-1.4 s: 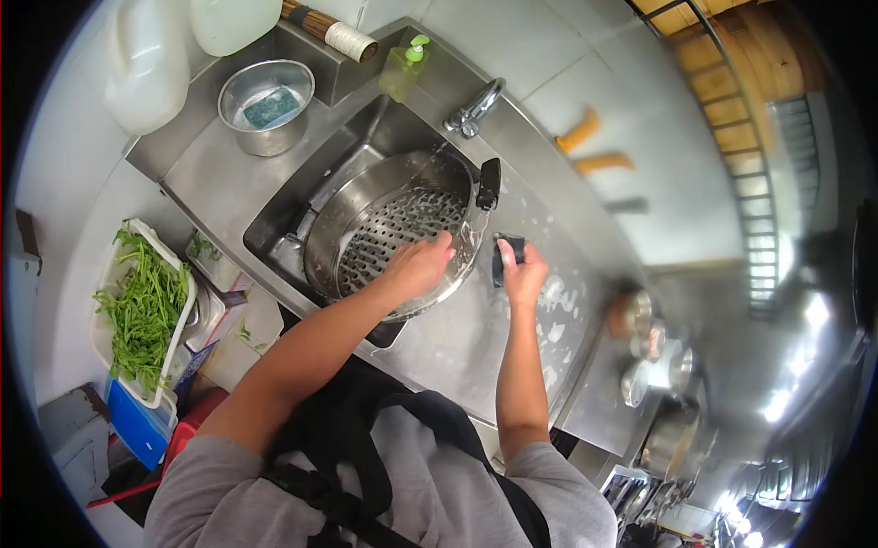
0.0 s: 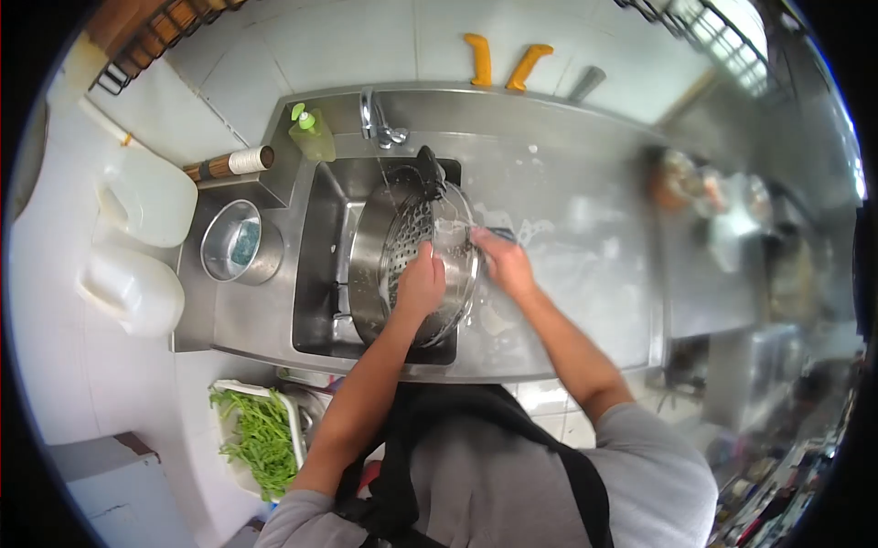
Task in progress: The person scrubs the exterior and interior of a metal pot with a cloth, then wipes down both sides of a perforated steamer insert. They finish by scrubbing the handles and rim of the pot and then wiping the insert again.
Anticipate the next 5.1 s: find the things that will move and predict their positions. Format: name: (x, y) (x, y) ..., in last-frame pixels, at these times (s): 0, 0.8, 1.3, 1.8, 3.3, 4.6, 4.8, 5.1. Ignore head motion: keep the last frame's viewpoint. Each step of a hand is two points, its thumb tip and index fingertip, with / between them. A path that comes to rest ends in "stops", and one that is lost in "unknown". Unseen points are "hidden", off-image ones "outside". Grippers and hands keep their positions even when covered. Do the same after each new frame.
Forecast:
steel steamer pot with black handles: (412, 252) (442, 272) (432, 264) (432, 263) (439, 252) (415, 262) (404, 261) (399, 262)
dark scouring cloth: (499, 236) (490, 254) (452, 295) (456, 294) (489, 272) (461, 242) (457, 240) (461, 235)
left hand: (437, 254)/(431, 249) (448, 212)/(426, 187) (441, 257)/(419, 225) (439, 258)/(419, 226) (443, 249)/(425, 212) (437, 250)/(415, 218) stops
right hand: (483, 250)/(470, 235) (508, 257)/(499, 245) (461, 291)/(451, 283) (457, 294)/(449, 290) (475, 286)/(464, 271) (453, 249)/(468, 241) (447, 243)/(465, 238) (446, 236)/(467, 233)

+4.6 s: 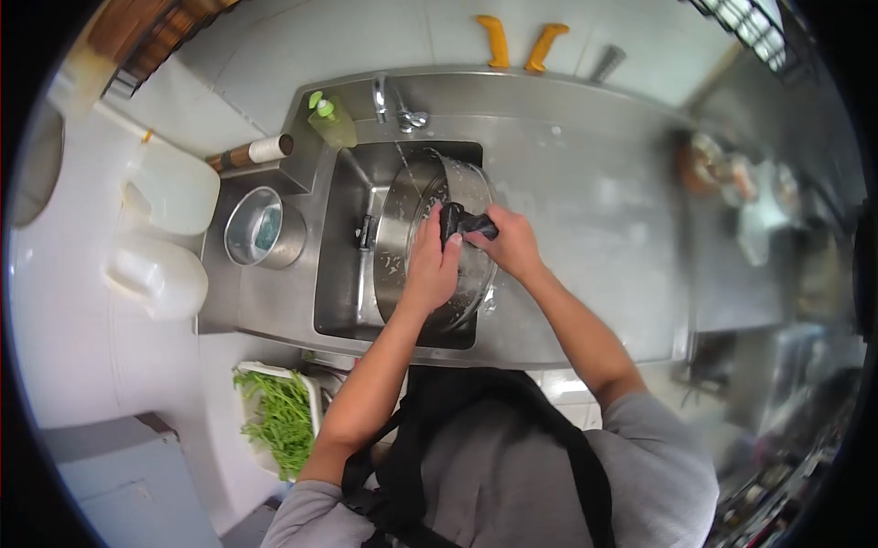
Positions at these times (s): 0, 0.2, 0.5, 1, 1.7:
dark scouring cloth: (479, 225) (474, 223) (478, 217) (488, 231) (492, 211)
left hand: (452, 232)/(431, 200) (455, 235)/(433, 201) (455, 238)/(432, 204) (454, 241)/(434, 207) (455, 252)/(435, 217)
right hand: (471, 231)/(486, 223) (465, 226)/(482, 220) (464, 218)/(485, 216) (479, 222)/(497, 215) (501, 207)/(503, 202)

